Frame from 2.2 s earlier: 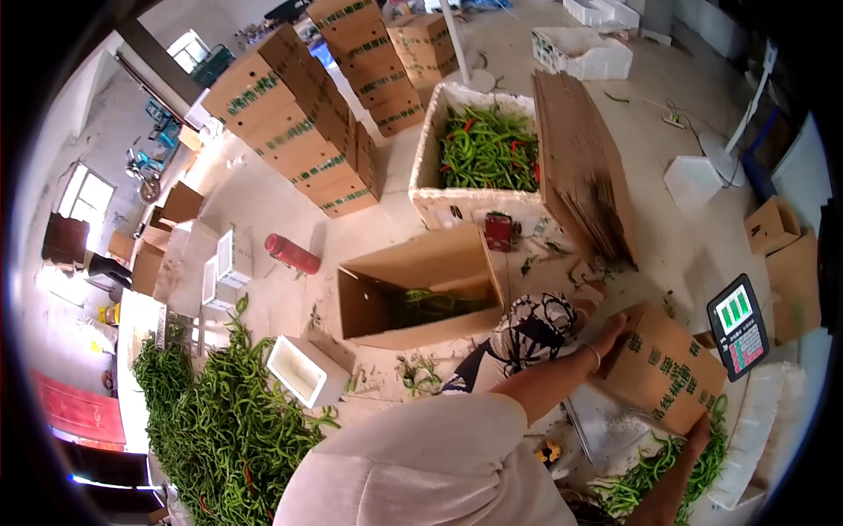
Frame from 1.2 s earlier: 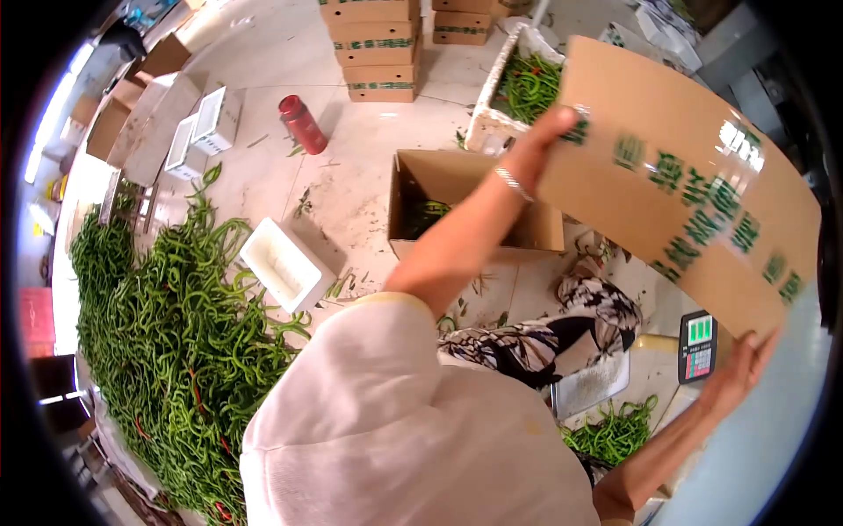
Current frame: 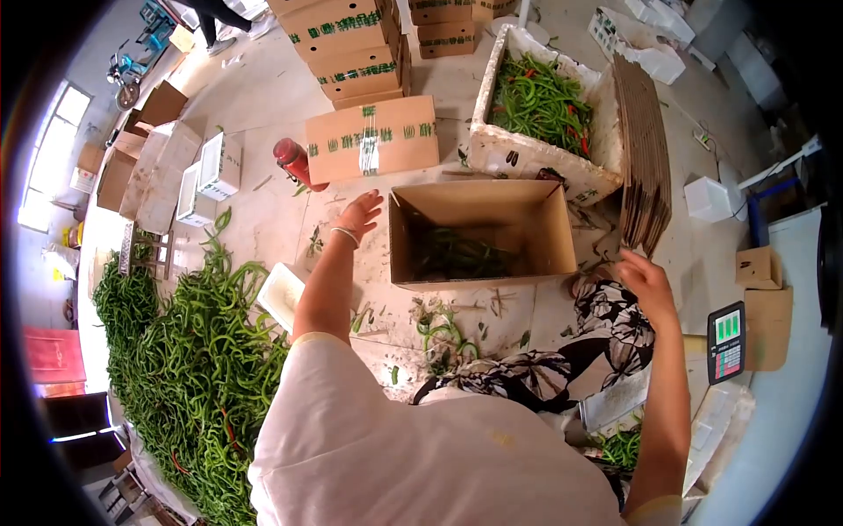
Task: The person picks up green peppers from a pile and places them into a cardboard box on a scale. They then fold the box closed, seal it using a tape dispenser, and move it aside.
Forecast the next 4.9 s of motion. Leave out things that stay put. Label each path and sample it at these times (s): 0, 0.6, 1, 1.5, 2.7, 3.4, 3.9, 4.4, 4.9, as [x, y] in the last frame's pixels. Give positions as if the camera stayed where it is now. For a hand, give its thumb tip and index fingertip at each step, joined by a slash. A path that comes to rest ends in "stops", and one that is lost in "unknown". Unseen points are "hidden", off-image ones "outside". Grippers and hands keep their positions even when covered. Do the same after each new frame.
sealed cardboard box with green print: [373, 138] [373, 138] [387, 120] [384, 124] [378, 185] [379, 185] [371, 159] [375, 153] [422, 148]
left hand: [372, 190]/[377, 192] [383, 170]/[373, 162] [388, 139]/[377, 118] [386, 172]/[384, 140] [346, 229]/[319, 204] [407, 239]/[354, 235] [388, 201]/[339, 203] [397, 197]/[361, 197] [545, 107]/[545, 89]
right hand: [624, 272]/[622, 253] [711, 363]/[714, 352] [706, 424]/[706, 418] [721, 422]/[719, 417] [686, 474]/[685, 468] [686, 457]/[685, 449] [677, 479]/[678, 473] [668, 494]/[672, 487] [668, 497]/[673, 489]

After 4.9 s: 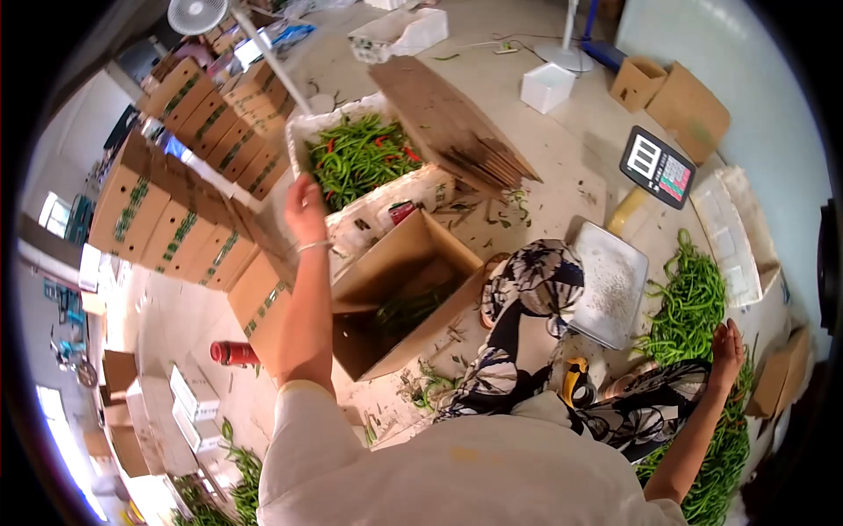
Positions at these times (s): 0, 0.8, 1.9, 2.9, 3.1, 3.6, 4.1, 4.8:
plain folding cardboard box: [448, 116] [467, 121] [786, 292] [672, 308] [650, 313] [661, 337] [669, 311] [660, 289]
left hand: [314, 187]/[304, 175] [384, 127]/[387, 132] unknown
right hand: [732, 333]/[730, 321] [733, 364]/[733, 355] [741, 389]/[787, 383] [675, 398]/[681, 393] [653, 404]/[663, 398] [686, 387]/[674, 359] [685, 383]/[694, 359] [678, 388]/[685, 375]

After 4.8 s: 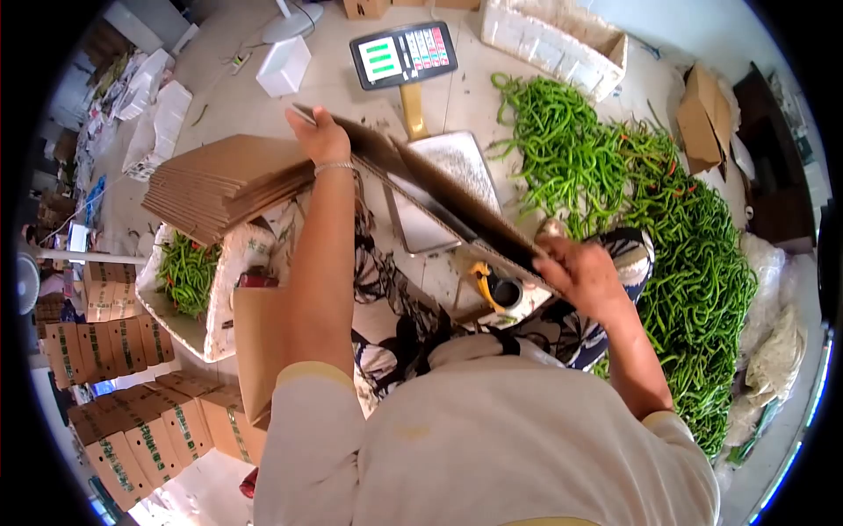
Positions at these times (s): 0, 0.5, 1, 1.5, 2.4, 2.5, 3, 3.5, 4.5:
plain folding cardboard box: [428, 195] [432, 193] [458, 161] [470, 159] [460, 166] [456, 163] [445, 173] [455, 173] [454, 178]
left hand: [319, 104]/[288, 112] [292, 100]/[306, 99] [338, 98]/[342, 97] [381, 130]/[380, 133] [420, 96]/[406, 78] [415, 98]/[391, 71] [389, 90]/[387, 103] [392, 107]/[386, 95] [394, 97]/[376, 87]
right hand: [543, 266]/[545, 243] [577, 264]/[588, 271] [557, 150]/[571, 159] [562, 143]/[565, 148] [576, 142]/[570, 119] [628, 122]/[638, 95] [516, 205]/[514, 184] [540, 183]/[538, 174] [569, 214]/[566, 213]

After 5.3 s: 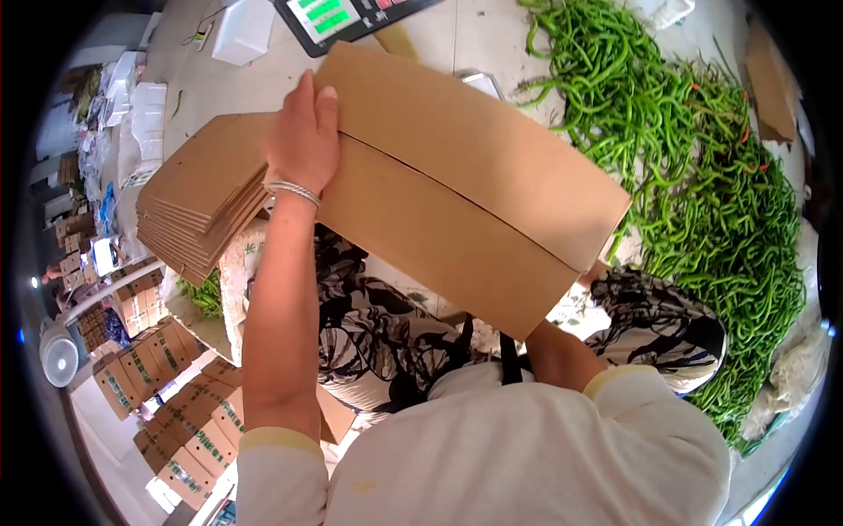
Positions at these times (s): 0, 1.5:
plain folding cardboard box: [454, 191] [402, 219]
right hand: [501, 277]/[506, 277] [416, 269]/[466, 155]

